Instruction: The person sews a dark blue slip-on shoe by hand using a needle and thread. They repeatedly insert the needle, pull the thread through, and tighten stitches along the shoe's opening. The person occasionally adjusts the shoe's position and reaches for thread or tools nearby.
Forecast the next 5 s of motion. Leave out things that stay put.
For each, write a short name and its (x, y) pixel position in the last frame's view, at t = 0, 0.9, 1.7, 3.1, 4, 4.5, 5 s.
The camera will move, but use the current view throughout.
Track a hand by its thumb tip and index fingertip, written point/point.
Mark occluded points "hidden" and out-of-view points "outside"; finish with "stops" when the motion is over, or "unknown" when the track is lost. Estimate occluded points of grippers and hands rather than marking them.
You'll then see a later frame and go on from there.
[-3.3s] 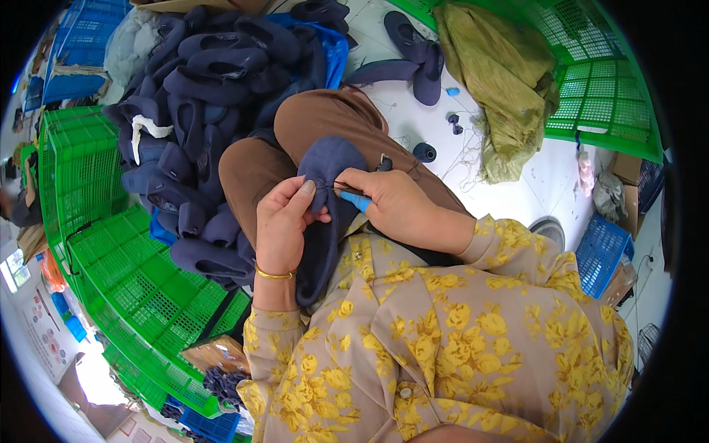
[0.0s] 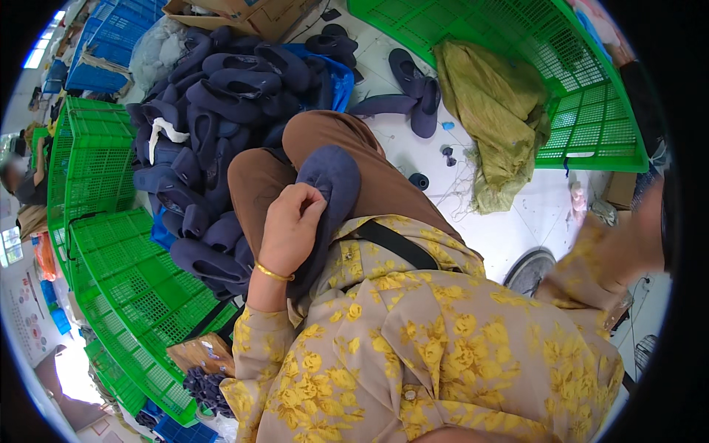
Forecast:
dark blue slip-on shoe with bow: (323, 213) (317, 219) (323, 213) (329, 212) (327, 214) (331, 211) (330, 197)
black thread snips: hidden (343, 180) (523, 176) (382, 210) (356, 184) (376, 156) (511, 133)
left hand: (319, 203)/(318, 203) (318, 201)/(319, 202) (296, 193)/(296, 194) (318, 196)/(310, 195) (321, 207)/(319, 205) (320, 201)/(318, 201) (335, 206)/(334, 204)

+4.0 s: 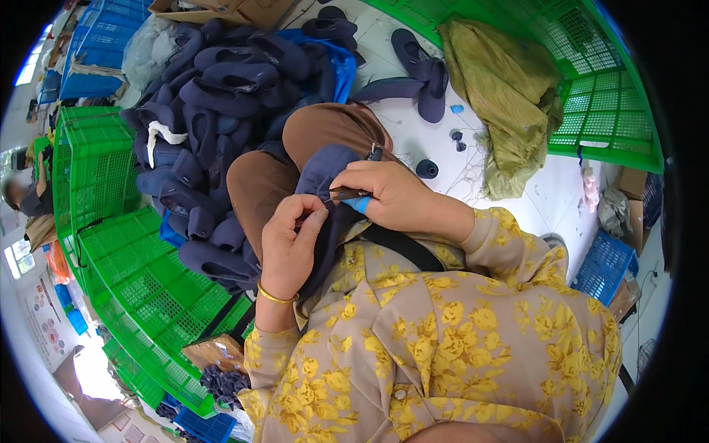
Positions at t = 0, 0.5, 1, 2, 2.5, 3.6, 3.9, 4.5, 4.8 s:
dark blue slip-on shoe with bow: (328, 219) (332, 217) (330, 203) (334, 204) (323, 219) (317, 221) (317, 223) (241, 239) (91, 341)
black thread snips: (357, 186) (376, 158) (521, 117) (603, 128) (355, 189) (372, 187) (378, 196) (422, 152) (389, 150)
left hand: (321, 212)/(320, 210) (320, 207)/(318, 207) (336, 212)/(335, 210) (325, 195)/(328, 187) (311, 191)/(316, 189) (308, 199)/(307, 190) (298, 204)/(296, 199) (213, 288)/(207, 278) (120, 369)/(115, 367)
right hand: (359, 200)/(337, 195) (340, 176)/(336, 166) (527, 99)/(525, 103) (607, 113)/(606, 109) (354, 214)/(356, 201) (368, 207)/(347, 198) (367, 221)/(350, 222) (400, 155)/(400, 148) (371, 155)/(371, 149)

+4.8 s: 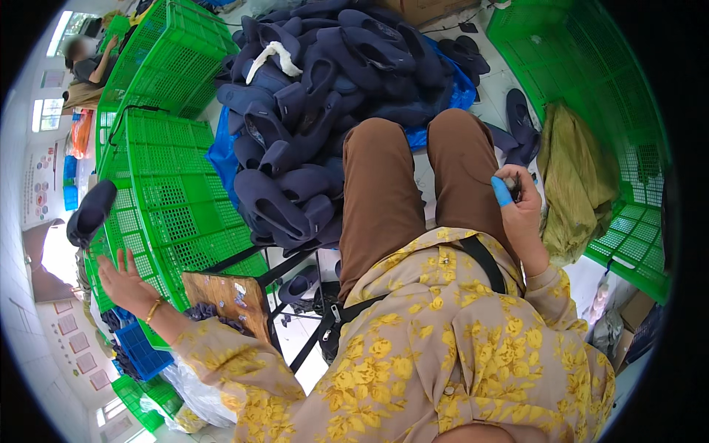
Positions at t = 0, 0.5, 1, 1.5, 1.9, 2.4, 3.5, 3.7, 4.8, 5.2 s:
plain dark blue slip-on shoe: (273, 207) (272, 207) (413, 190) (407, 190) (412, 190) (366, 203) (348, 215) (331, 215) (399, 201) (435, 224)
black thread snips: (512, 185) (493, 190) (505, 200) (490, 202) (529, 209) hidden hidden hidden hidden hidden
small dark blue fabric bow: (525, 207) (525, 207) (525, 207) (525, 207) (525, 207) (525, 207) (455, 132) (459, 119) (483, 30) hidden
small dark blue fabric bow: (420, 197) (420, 197) (420, 197) (420, 197) (420, 197) (420, 197) (420, 197) (418, 194) (486, 33) hidden
left hand: (110, 259)/(103, 253) (289, 208)/(275, 210) (380, 213)/(397, 201) (403, 232)/(402, 224) (407, 206)/(399, 197) (344, 200)/(335, 194) (340, 214)/(333, 214) (339, 211)/(332, 213) (405, 200)/(389, 215) (460, 229)/(448, 218)
right hand: (496, 181)/(499, 176) (480, 187)/(482, 182) (488, 198)/(492, 193) (470, 206)/(474, 187) (518, 205)/(517, 206) (521, 230)/(522, 230) (468, 135)/(461, 129) (423, 197)/(418, 197) (486, 39)/(488, 24) (620, 153)/(634, 132)

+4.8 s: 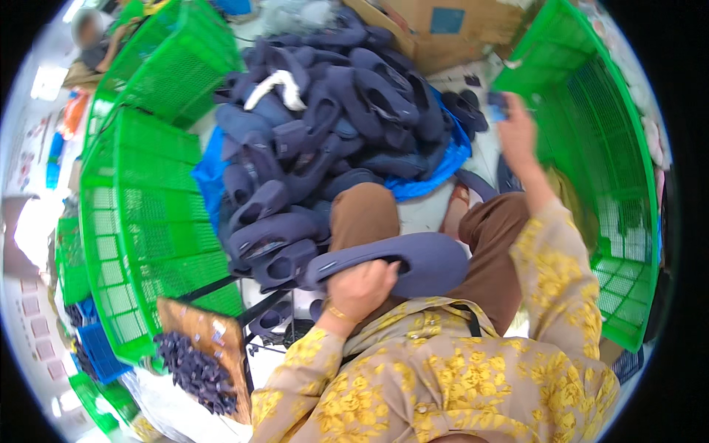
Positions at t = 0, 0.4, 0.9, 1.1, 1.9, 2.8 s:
plain dark blue slip-on shoe: (388, 266) (414, 304) (378, 318) (407, 305) (419, 282) (397, 269)
black thread snips: hidden hidden (411, 317) (470, 290) (525, 275) (478, 254)
small dark blue fabric bow: (497, 105) (644, 277) (307, 335) (200, 332) hidden hidden
small dark blue fabric bow: (497, 105) (643, 287) (292, 365) (194, 348) hidden hidden
left hand: (395, 267)/(377, 280) (445, 303)/(436, 292) (321, 324)/(314, 309) (204, 329)/(191, 328) unknown
right hand: (496, 111)/(502, 96) (604, 245)/(621, 228) (388, 334)/(383, 303) (440, 295)/(440, 280) (501, 274)/(504, 265) (463, 250)/(469, 247)

